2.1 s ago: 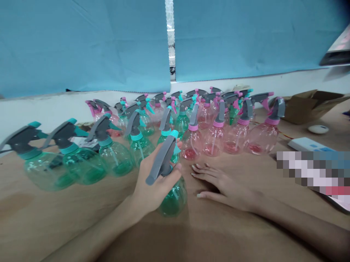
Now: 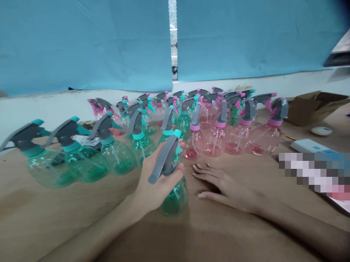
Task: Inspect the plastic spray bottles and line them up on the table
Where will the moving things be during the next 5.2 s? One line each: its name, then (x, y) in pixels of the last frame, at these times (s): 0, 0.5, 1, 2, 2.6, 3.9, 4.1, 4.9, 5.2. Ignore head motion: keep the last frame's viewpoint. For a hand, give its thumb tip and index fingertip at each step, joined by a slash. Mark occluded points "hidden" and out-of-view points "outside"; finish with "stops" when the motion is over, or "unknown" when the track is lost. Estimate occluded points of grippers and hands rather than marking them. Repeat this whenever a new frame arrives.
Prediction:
green spray bottle with grey trigger: (171, 181) (171, 181) (170, 184) (168, 189) (78, 233) (18, 183) (13, 179) (8, 171) (8, 171)
green spray bottle with grey trigger: (46, 159) (46, 159) (46, 159) (46, 159) (46, 159) (46, 159) (46, 159) (35, 185) outside
left hand: (180, 162)/(182, 148) (178, 166)/(181, 155) unknown
right hand: (202, 198)/(192, 173) (202, 198)/(192, 173) (202, 198)/(192, 174) (185, 228)/(175, 179) outside/(89, 213) (8, 192)/(55, 154) (19, 186)/(53, 155) outside/(40, 171) outside

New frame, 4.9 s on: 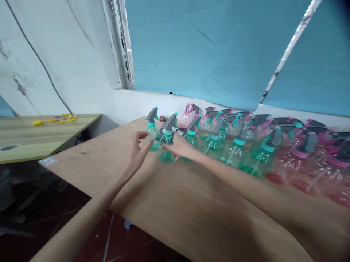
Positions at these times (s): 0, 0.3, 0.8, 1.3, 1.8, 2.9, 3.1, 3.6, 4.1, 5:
green spray bottle with grey trigger: (167, 141) (171, 164) (232, 188) (279, 188) (284, 183) (282, 178) stops
left hand: (153, 138)/(149, 135) (185, 152)/(178, 142) (257, 171)/(247, 158) (293, 171)/(298, 162) (294, 167)/(300, 169) (294, 165)/(299, 154) (297, 166)/(298, 155) (298, 165)/(298, 155) (301, 164)/(298, 162) (294, 164)/(300, 153)
right hand: (159, 147)/(170, 135) (168, 177)/(170, 153) (222, 208)/(222, 172) (292, 225)/(273, 188) (300, 225)/(276, 191) (293, 211)/(272, 187) stops

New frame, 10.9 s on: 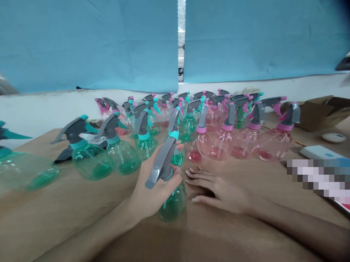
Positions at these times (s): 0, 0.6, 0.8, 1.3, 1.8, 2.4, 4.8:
left hand: (179, 169)/(181, 144) (179, 167)/(179, 144) (179, 167)/(180, 144) (179, 169)/(180, 146) (178, 169)/(178, 158) (181, 172)/(177, 149) unknown
right hand: (196, 203)/(185, 181) (196, 203)/(186, 181) (197, 203)/(185, 181) (197, 203)/(185, 181) (197, 203)/(185, 181) (178, 228)/(172, 176) (59, 172)/(94, 142)

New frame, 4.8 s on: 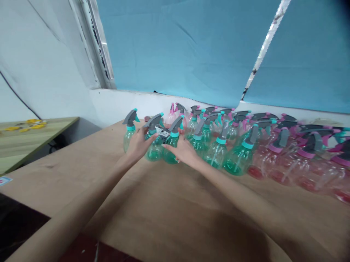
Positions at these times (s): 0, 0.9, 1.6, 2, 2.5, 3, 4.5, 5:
green spray bottle with grey trigger: (172, 143) (176, 171) (245, 187) (251, 181) (252, 179) (254, 178) hidden (249, 178)
right hand: (164, 144)/(178, 131) (171, 182)/(180, 163) (258, 215)/(250, 184) (275, 218)/(258, 181) (277, 217)/(259, 181) (276, 212)/(259, 181) unknown

